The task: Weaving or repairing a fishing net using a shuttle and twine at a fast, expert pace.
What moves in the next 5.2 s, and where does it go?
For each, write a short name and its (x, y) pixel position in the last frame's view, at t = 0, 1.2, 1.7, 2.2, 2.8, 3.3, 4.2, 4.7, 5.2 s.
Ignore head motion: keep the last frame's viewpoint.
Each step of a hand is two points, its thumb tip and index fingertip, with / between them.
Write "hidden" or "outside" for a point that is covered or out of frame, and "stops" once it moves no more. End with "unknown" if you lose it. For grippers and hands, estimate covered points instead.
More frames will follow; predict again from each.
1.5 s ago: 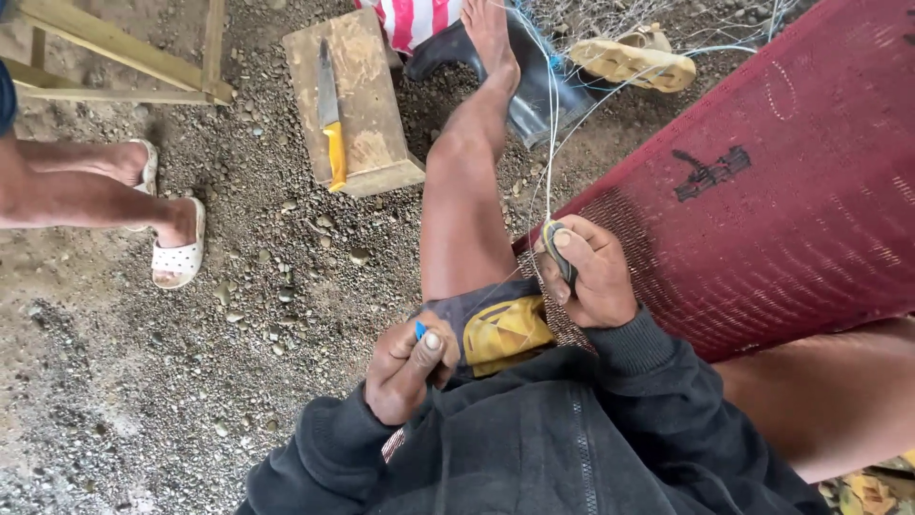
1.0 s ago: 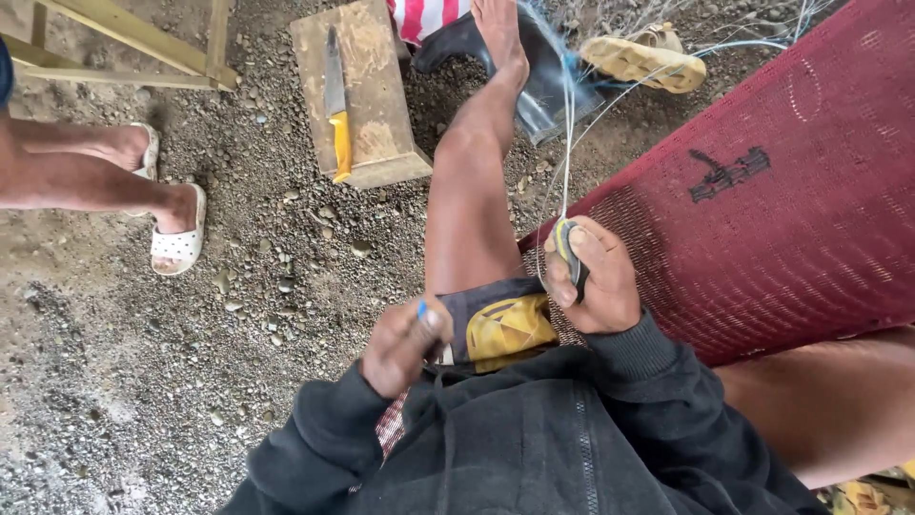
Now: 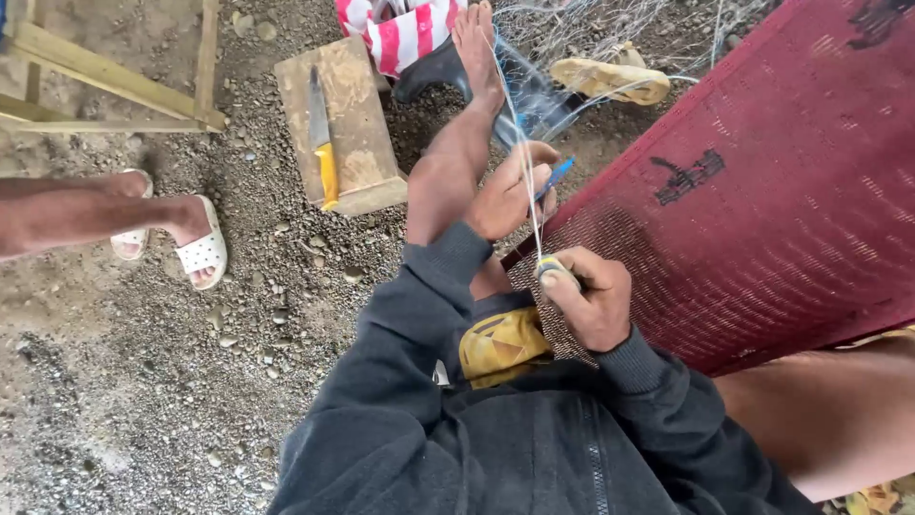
blue netting shuttle: (543, 186) (624, 158) (715, 297) (473, 335) (453, 287) (509, 295) (550, 180) (647, 72) (866, 246)
black and yellow net float: (556, 272) (545, 276) (543, 264) (541, 252) (554, 275) (585, 258) (552, 275) (531, 289) (521, 260)
fishing net with white cords: (532, 100) (547, 103) (558, 96) (544, 90) (534, 102) (573, 91) (537, 100) (533, 93) (538, 87)
left hand: (544, 167)/(554, 154) (600, 172)/(608, 161) (671, 271)/(683, 262) (476, 335)/(490, 322) (450, 276)/(478, 292) (494, 293)/(508, 271) (554, 190)/(555, 179) (635, 104)/(658, 110) (796, 253)/(824, 220)
right hand: (545, 271)/(546, 283) (541, 277)/(548, 260) (548, 277)/(556, 274) (540, 263)/(530, 261) (555, 262)/(538, 272) (595, 244)/(568, 252) (539, 287)/(539, 269) (525, 286)/(533, 279) (559, 303)/(550, 280)

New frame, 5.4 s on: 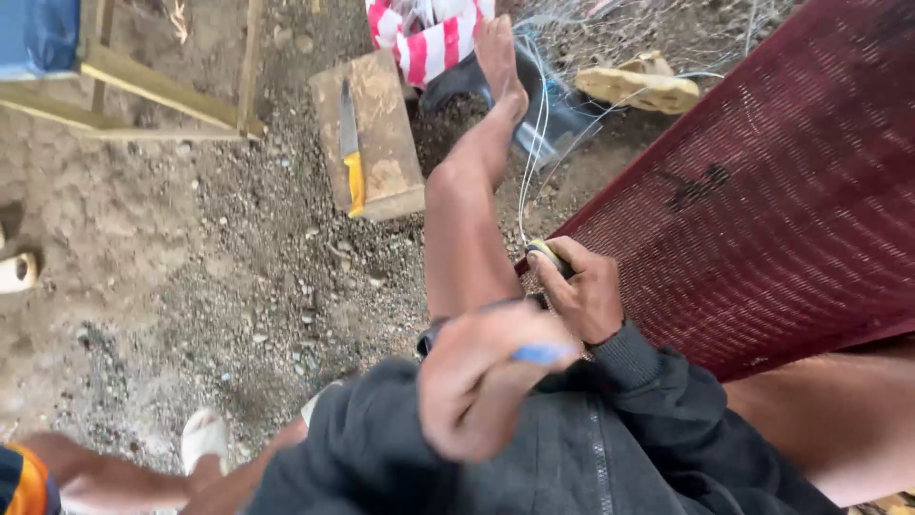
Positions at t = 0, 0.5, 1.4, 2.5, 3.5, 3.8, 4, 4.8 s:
blue netting shuttle: (536, 353) (371, 290) (517, 187) (560, 363) (515, 207) (506, 177) (488, 163) (654, 374)
black and yellow net float: (545, 257) (550, 258) (546, 271) (552, 256) (541, 287) (541, 286) (536, 289) (566, 253)
fishing net with white cords: (558, 93) (540, 84) (521, 85) (546, 91) (520, 96) (517, 96) (523, 96) (554, 89)
left hand: (545, 360)/(561, 334) (363, 309)/(391, 307) (521, 200)/(532, 194) (548, 358)/(565, 347) (495, 214)/(500, 193) (518, 190)/(527, 197) (508, 158)/(511, 132) (634, 357)/(644, 330)
right hand: (535, 266)/(536, 255) (548, 246)/(536, 251) (530, 273)/(533, 264) (540, 267)/(537, 263) (524, 294)/(526, 291) (527, 286)/(530, 276) (530, 288)/(532, 273) (567, 266)/(556, 248)

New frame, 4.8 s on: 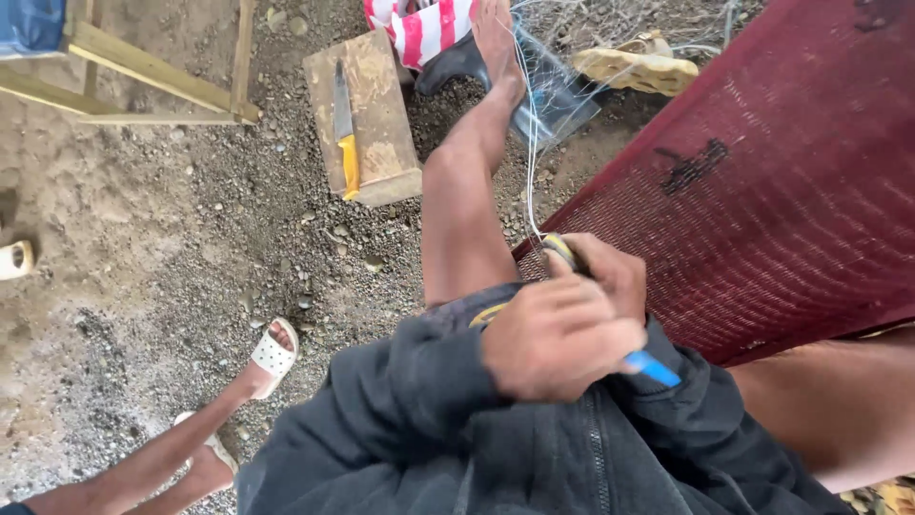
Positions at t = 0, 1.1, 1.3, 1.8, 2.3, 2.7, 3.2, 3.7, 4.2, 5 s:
blue netting shuttle: (646, 368) (480, 291) (472, 303) (452, 248) (525, 333) (497, 393) (473, 247) (515, 235) (530, 238) (543, 239)
black and yellow net float: (562, 253) (559, 270) (564, 270) (556, 271) (560, 273) (562, 279) (562, 278) (561, 275) stops
left hand: (627, 351)/(637, 325) (474, 296)/(479, 282) (470, 309)/(480, 289) (464, 260)/(485, 239) (481, 321)/(524, 311) (463, 387)/(506, 368) (473, 259)/(482, 255) (498, 236)/(505, 226) (522, 241)/(534, 202) (529, 239)/(540, 206)
right hand: (563, 266)/(552, 249) (563, 252)/(545, 260) (565, 251)/(546, 257) (555, 254)/(539, 261) (563, 249)/(539, 253) (566, 249)/(534, 252) (567, 250)/(543, 248) (568, 247)/(543, 245) (567, 247)/(545, 241) (563, 249)/(542, 265)

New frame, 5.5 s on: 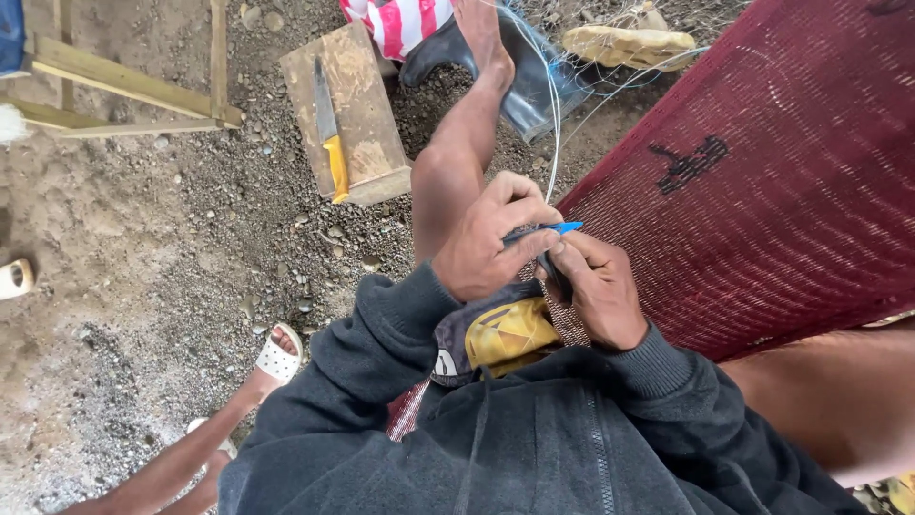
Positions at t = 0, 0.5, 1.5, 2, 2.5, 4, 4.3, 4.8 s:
blue netting shuttle: (549, 230) (561, 256) (520, 282) (489, 312) (495, 233) (504, 283) (504, 285) (508, 293)
black and yellow net float: (552, 269) (551, 276) (544, 253) (549, 266) (554, 266) (536, 271) (538, 278) (537, 287)
fishing net with white cords: (562, 83) (547, 82) (548, 81) (546, 87) (548, 80) (517, 89) (525, 88) (523, 96)
left hand: (553, 236)/(561, 220) (532, 258)/(562, 234) (564, 349)/(564, 338) (494, 300)/(494, 254) (532, 248)/(541, 233) (514, 248)/(519, 251) (513, 248)/(517, 250) (505, 252)/(514, 257)
right hand: (556, 241)/(544, 264) (549, 253)/(539, 263) (549, 240)/(528, 240) (556, 242)/(535, 239) (560, 244)/(541, 234) (530, 256)/(520, 235) (533, 257)/(526, 237) (535, 266)/(527, 250)

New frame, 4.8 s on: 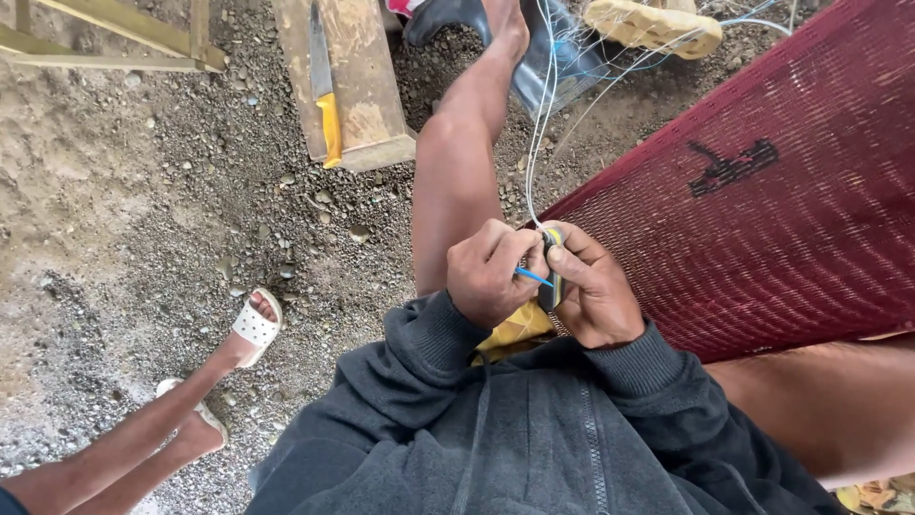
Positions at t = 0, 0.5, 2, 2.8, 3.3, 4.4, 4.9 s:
blue netting shuttle: (528, 275) (509, 264) (490, 357) (485, 366) (505, 295) (504, 331) (516, 342)
black and yellow net float: (550, 269) (554, 267) (551, 285) (561, 289) (572, 276) stops
fishing net with white cords: (563, 60) (593, 51) (571, 72) (567, 73) (575, 69) (586, 61) (580, 60)
left hand: (528, 231)/(538, 237) (542, 261)/(530, 223) (494, 323)/(506, 319) (503, 334)/(516, 322) (532, 304)/(541, 267) (531, 310)/(550, 303) (542, 324)/(556, 318)
right hand: (552, 248)/(544, 229) (563, 242)/(550, 229) (564, 253)/(549, 242) (578, 252)/(555, 245) (593, 246)/(573, 232) (600, 242)/(582, 225) (597, 241)/(580, 226)

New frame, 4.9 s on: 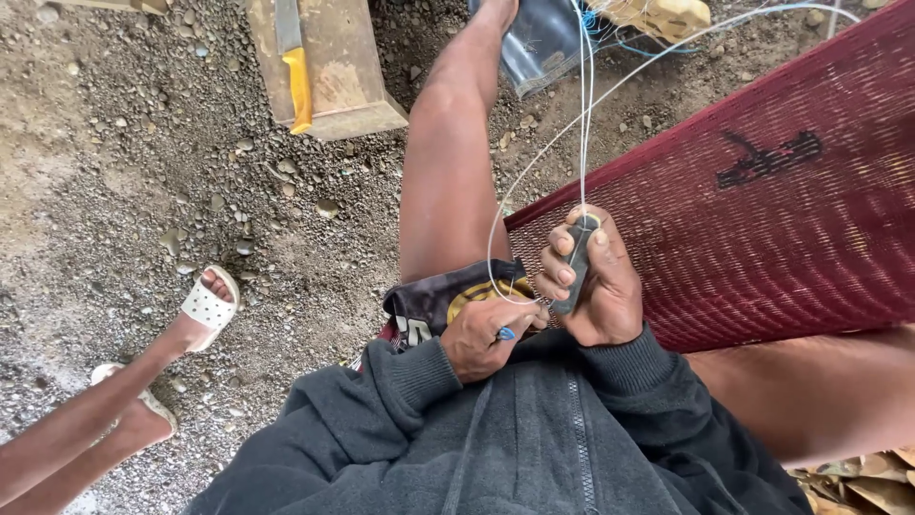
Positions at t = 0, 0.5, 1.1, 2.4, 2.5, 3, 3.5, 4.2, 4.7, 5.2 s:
blue netting shuttle: (505, 333) (517, 357) (540, 401) (558, 423) (557, 427) (548, 434) (593, 448) (536, 241) (536, 241) (539, 249)
black and yellow net float: (573, 265) (581, 256) (584, 261) (565, 275) (565, 277) (572, 274) (575, 262) (560, 289) stops
fishing net with white cords: (593, 36) (592, 34) (581, 36) (562, 58) (562, 58) (565, 54) (556, 57) (571, 55) stops
left hand: (532, 315)/(547, 309) (521, 318)/(547, 295) (526, 347)/(547, 306) (552, 377)/(566, 349) (550, 378)/(566, 352) (549, 384)/(559, 363) (583, 385)/(588, 364) (522, 246)/(516, 227) (524, 244)/(520, 231) (527, 236)/(538, 225)
right hand: (597, 231)/(578, 215) (602, 230)/(588, 208) (597, 234)/(593, 214) (574, 251)/(547, 237) (575, 252)/(549, 237) (582, 251)/(558, 236) (552, 264)/(561, 228) (562, 255)/(544, 249) (565, 253)/(549, 238) (555, 258)/(540, 243)

